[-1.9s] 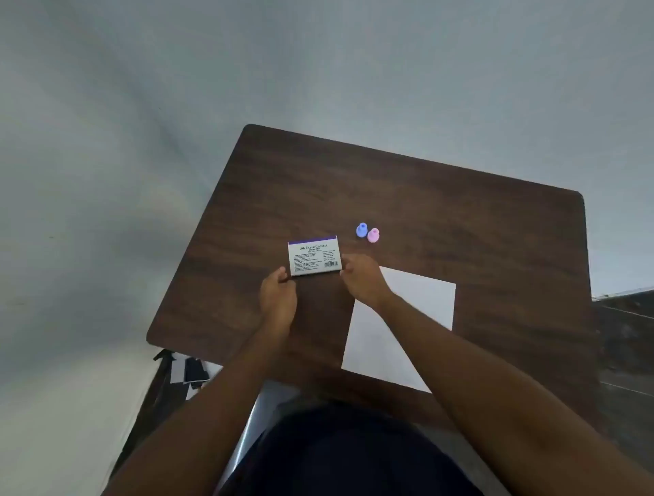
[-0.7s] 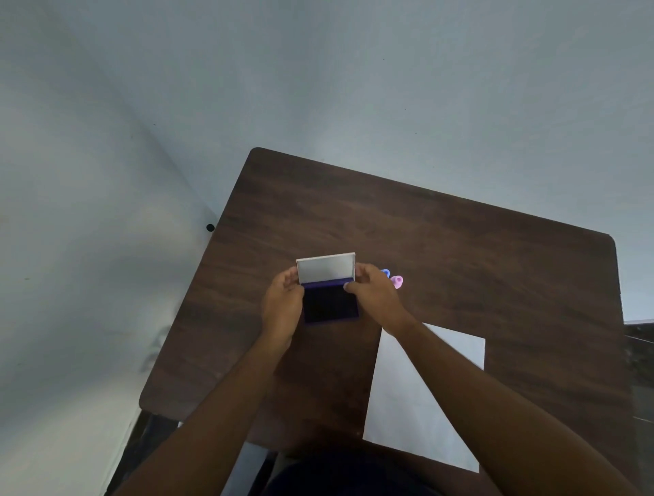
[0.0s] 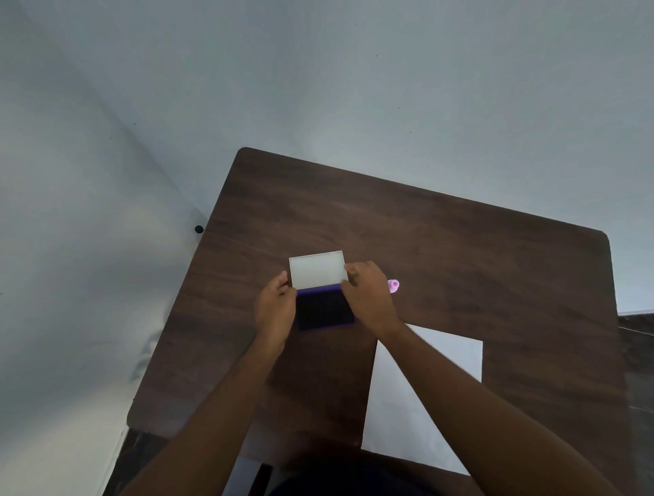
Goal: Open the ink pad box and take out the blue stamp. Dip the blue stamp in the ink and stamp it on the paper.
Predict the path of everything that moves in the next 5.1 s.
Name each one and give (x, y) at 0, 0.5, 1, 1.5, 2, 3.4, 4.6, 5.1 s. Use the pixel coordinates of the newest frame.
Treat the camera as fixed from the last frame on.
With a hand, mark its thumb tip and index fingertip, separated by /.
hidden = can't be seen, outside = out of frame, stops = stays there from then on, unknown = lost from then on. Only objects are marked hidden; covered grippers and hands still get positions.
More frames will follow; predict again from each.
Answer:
small blue stamp: (379, 278) (377, 279) (355, 294) (346, 299) (345, 300) (334, 292) (320, 300) (315, 302)
round blue stamp cap: hidden (375, 282) (347, 294) (337, 298) (330, 301) hidden hidden hidden
left hand: (292, 289)/(290, 271) (296, 297)/(304, 277) (325, 288)/(327, 275) (337, 305)/(335, 291) (330, 306)/(331, 292) (337, 307)/(324, 276) (314, 332)/(290, 293) (313, 328)/(294, 287)
right hand: (346, 278)/(343, 275) (377, 277)/(380, 276) (353, 292)/(354, 290) (347, 299)/(344, 294) (347, 299)/(342, 296) (338, 295)/(320, 287) (318, 300)/(321, 298) (309, 307)/(316, 301)

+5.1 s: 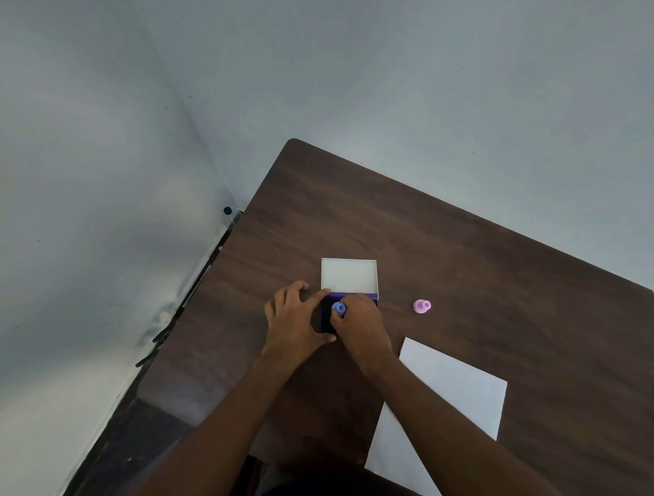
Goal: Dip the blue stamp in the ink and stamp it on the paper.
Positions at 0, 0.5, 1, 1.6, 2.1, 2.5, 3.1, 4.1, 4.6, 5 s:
small blue stamp: (339, 308) (337, 308) (337, 309) (406, 342) (420, 354) (416, 349) (413, 348) (411, 346) (411, 346) (430, 355)
left hand: (335, 334)/(323, 289) (336, 333)/(323, 289) (336, 333)/(324, 289) (373, 364)/(373, 334) (403, 387)/(406, 356) (398, 388)/(403, 359) (394, 392)/(399, 365) (397, 389)/(401, 365) (396, 388)/(400, 365) (395, 396)/(404, 364)
right hand: (334, 311)/(341, 307) (332, 317)/(342, 302) (333, 313)/(343, 302) (399, 349)/(405, 348) (414, 359)/(420, 360) (411, 354)/(417, 350) (407, 348)/(414, 350) (406, 343)/(413, 348) (405, 344)/(413, 349) (420, 349)/(429, 357)

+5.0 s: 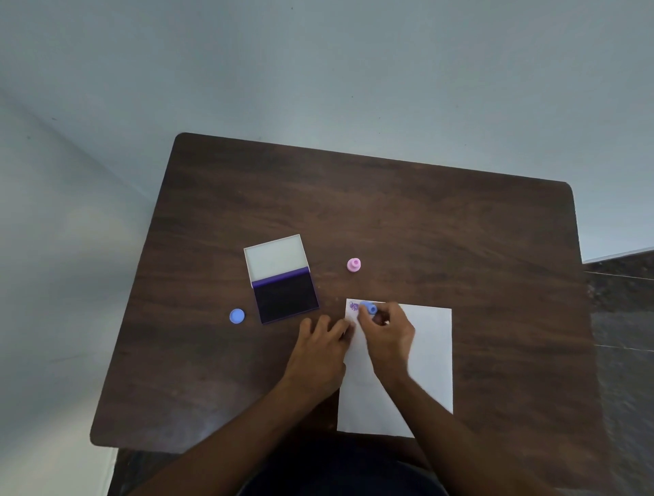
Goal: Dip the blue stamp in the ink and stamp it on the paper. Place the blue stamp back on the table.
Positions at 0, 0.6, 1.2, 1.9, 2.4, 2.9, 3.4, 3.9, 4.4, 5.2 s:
small blue stamp: (370, 309) (363, 309) (290, 303) (277, 301) (276, 302) (274, 300) (265, 305) (264, 306) (262, 307) (263, 313)
round blue stamp cap: (237, 316) (237, 316) (237, 316) (229, 306) (228, 303) (245, 304) (253, 308) (257, 307) (256, 309) (255, 315)
left hand: (348, 357)/(351, 325) (345, 333)/(337, 315) (237, 321)/(233, 329) (227, 308)/(221, 303) (234, 304)/(230, 299) (242, 311)/(234, 293) (252, 319)/(243, 298) (256, 318)/(249, 306) (254, 320)/(247, 304) (249, 319)/(247, 308)
right hand: (359, 306)/(370, 311) (356, 305)/(364, 310) (290, 304)/(291, 296) (278, 301)/(278, 293) (278, 302)/(278, 295) (276, 300)/(277, 294) (268, 305)/(268, 295) (265, 309)/(266, 299) (263, 310)/(265, 300) (262, 313)/(263, 305)

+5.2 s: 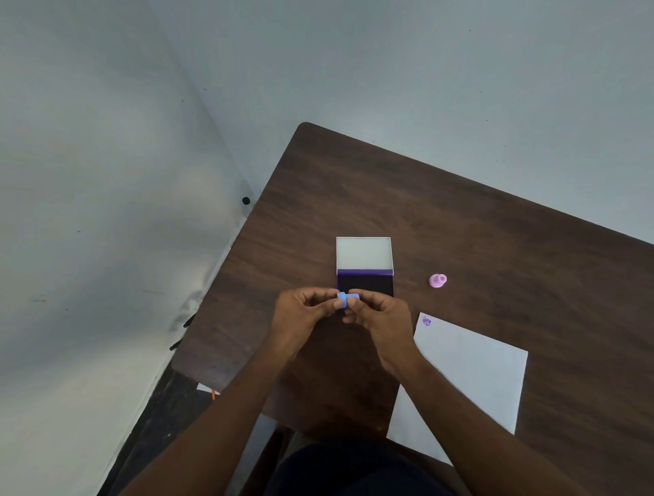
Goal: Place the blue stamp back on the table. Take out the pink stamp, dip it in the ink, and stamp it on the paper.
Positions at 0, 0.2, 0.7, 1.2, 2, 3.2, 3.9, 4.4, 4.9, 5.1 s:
small blue stamp: (350, 300) (353, 298) (369, 294) (424, 277) stops
round blue stamp cap: (341, 300) (344, 297) (362, 296) (418, 277) stops
small pink stamp: (438, 280) (438, 280) (438, 280) (438, 280) (439, 277) (412, 301) (400, 303) (381, 304) (374, 298) (369, 291)
round pink stamp cap: (435, 283) (435, 283) (435, 283) (435, 283) (435, 280) (400, 301) (379, 301) (319, 297) (312, 297) (311, 295)
left hand: (340, 301)/(338, 290) (342, 302)/(339, 287) (348, 304)/(342, 282) (406, 287)/(400, 272) (401, 286)/(400, 266) (394, 306)/(393, 289) (377, 311)/(377, 290) (322, 306)/(318, 289) (315, 304)/(309, 286) (339, 300)/(335, 281)
right hand: (350, 299)/(350, 292) (352, 298)/(354, 289) (371, 297)/(377, 286) (422, 277)/(426, 279) (421, 274)/(428, 266) (400, 297)/(404, 294) (397, 302)/(395, 297) (383, 305)/(379, 297) (379, 299)/(372, 291) (377, 294)/(366, 285)

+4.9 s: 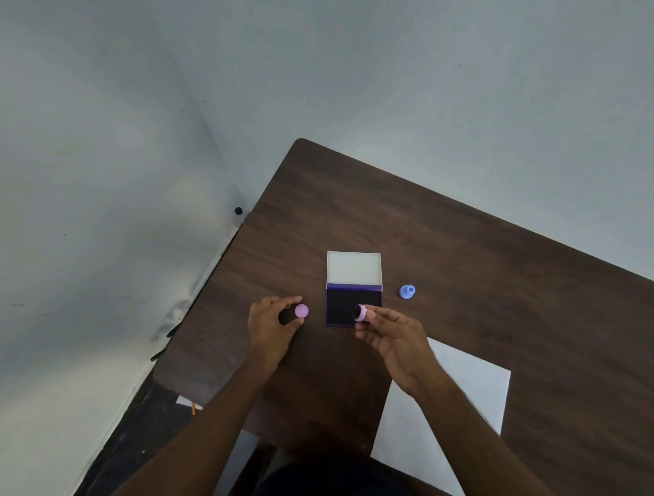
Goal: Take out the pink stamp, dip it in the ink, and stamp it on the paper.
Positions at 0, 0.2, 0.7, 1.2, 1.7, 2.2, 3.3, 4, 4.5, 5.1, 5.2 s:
small pink stamp: (363, 313) (358, 307) (351, 303) (357, 303) (357, 304) (358, 309) (354, 305) (354, 306) (362, 310) (434, 347) (433, 348)
left hand: (304, 317)/(299, 299) (328, 314)/(325, 295) (355, 315)/(347, 291) (359, 313)/(351, 287) (357, 314)/(350, 290) (344, 319)/(340, 297) (342, 324)/(331, 278) (341, 324)/(332, 278) (344, 325)/(333, 278) (417, 380)/(420, 350) (416, 384)/(419, 352)
right hand: (368, 314)/(361, 306) (366, 309)/(355, 300) (360, 306)/(342, 296) (362, 306)/(344, 295) (362, 306)/(348, 296) (360, 309)/(355, 301) (353, 301)/(354, 303) (351, 305)/(354, 301) (361, 308)/(363, 313) (432, 345)/(433, 352) (430, 344)/(431, 350)

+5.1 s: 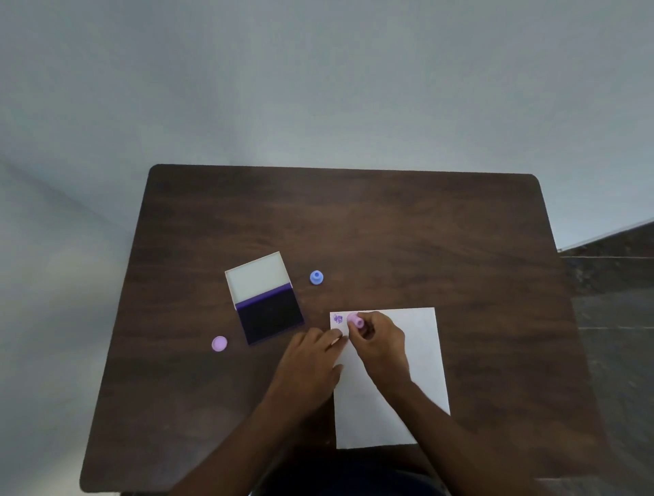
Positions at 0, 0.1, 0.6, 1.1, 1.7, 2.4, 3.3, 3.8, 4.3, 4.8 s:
small pink stamp: (356, 321) (356, 322) (353, 321) (352, 320) (351, 319) (351, 318) (351, 319) (362, 309) (346, 309) (306, 315)
left hand: (348, 361)/(344, 330) (349, 365)/(344, 331) (345, 365)/(337, 332) (342, 366)/(337, 332) (343, 365)/(338, 331) (341, 366)/(336, 332) (341, 366)/(338, 330) (340, 361)/(339, 332) (323, 349)/(313, 329) (259, 342)/(259, 333)
right hand: (351, 321)/(358, 325) (350, 320)/(356, 323) (347, 321)/(357, 318) (343, 322)/(357, 318) (340, 324)/(355, 318) (341, 323)/(354, 317) (341, 323)/(354, 318) (354, 304)/(360, 314) (338, 304)/(345, 312) (298, 311)/(307, 316)

